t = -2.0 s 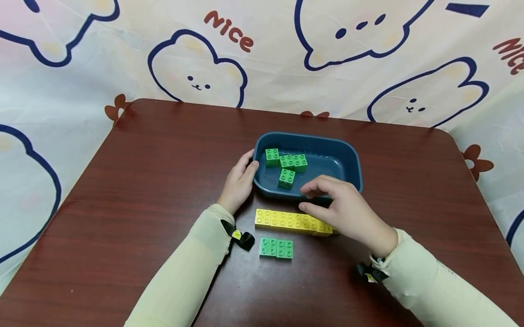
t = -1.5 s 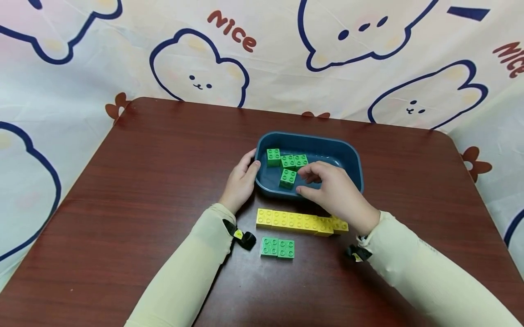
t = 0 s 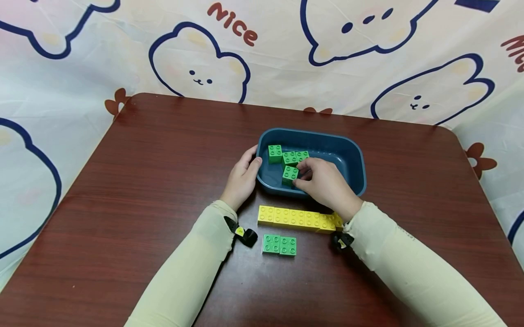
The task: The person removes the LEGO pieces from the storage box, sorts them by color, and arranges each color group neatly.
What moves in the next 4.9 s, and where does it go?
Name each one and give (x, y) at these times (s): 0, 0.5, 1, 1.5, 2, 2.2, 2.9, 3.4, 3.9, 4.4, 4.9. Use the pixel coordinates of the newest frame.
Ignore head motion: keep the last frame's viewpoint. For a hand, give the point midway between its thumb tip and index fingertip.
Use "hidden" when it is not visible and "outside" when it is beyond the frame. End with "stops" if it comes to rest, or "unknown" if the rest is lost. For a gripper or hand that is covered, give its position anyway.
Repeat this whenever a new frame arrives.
green square LEGO brick: (290, 174) (290, 173) (296, 170) (298, 191) (299, 218) (300, 225) (302, 233) (301, 241) stops
right hand: (290, 176) (290, 175) (296, 173) (300, 194) (302, 221) (303, 229) (304, 237) (303, 245) stops

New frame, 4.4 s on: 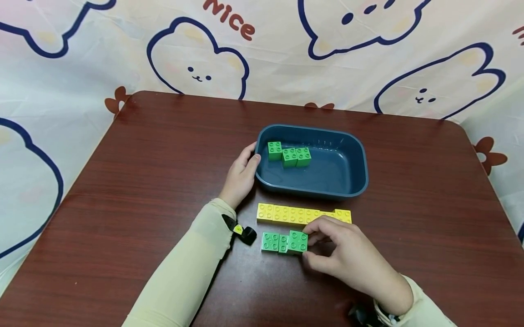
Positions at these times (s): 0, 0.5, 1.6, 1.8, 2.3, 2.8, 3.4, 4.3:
green square LEGO brick: (297, 242) (297, 241) (309, 241) (307, 244) (304, 246) (300, 247) (297, 246) (295, 247)
right hand: (298, 246) (298, 245) (311, 246) (308, 247) (305, 250) (300, 252) (296, 249) (310, 229)

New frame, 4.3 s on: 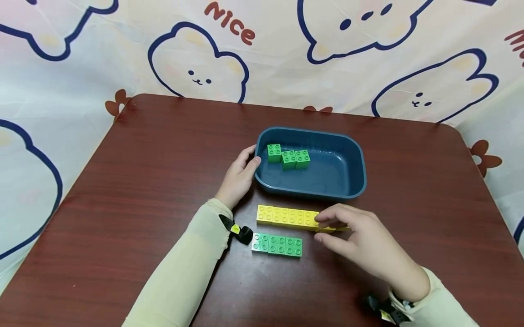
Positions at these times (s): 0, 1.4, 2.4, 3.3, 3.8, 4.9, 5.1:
green square LEGO brick: (302, 159) (302, 159) (302, 159) (313, 152) (319, 158) (326, 201) (326, 212)
right hand: (310, 230) (311, 167) (302, 158) (314, 153) (321, 160) (329, 206) (330, 219)

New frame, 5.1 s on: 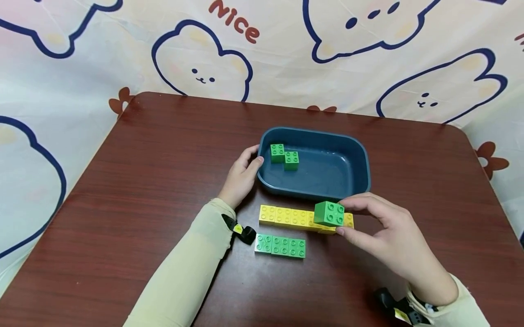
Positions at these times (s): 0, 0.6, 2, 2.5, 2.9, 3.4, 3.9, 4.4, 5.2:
green square LEGO brick: (329, 213) (328, 235) (315, 250) stops
right hand: (333, 220) (330, 240) (316, 255) (315, 254) (315, 253) (314, 254) (319, 247) (326, 211) (311, 172)

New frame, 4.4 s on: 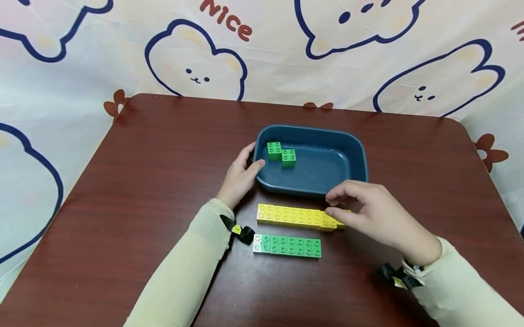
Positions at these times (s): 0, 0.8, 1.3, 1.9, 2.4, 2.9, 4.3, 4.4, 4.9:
green square LEGO brick: (288, 158) (288, 158) (288, 158) (288, 158) (287, 159) (289, 158) (304, 165) (307, 168) (310, 187)
right hand: (322, 209) (307, 169) (298, 157) (290, 153) (286, 157) (288, 156) (306, 167) (307, 170) (313, 188)

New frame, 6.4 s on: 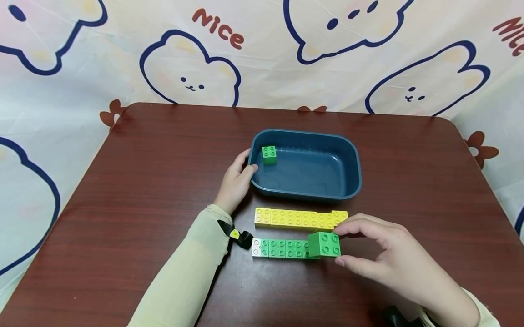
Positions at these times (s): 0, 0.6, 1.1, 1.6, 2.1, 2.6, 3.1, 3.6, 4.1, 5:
green square LEGO brick: (324, 245) (332, 249) (335, 249) (330, 249) stops
right hand: (327, 250) (334, 254) (335, 251) (328, 252) (326, 253) (332, 241) (311, 209) (297, 185) (284, 162) (271, 154)

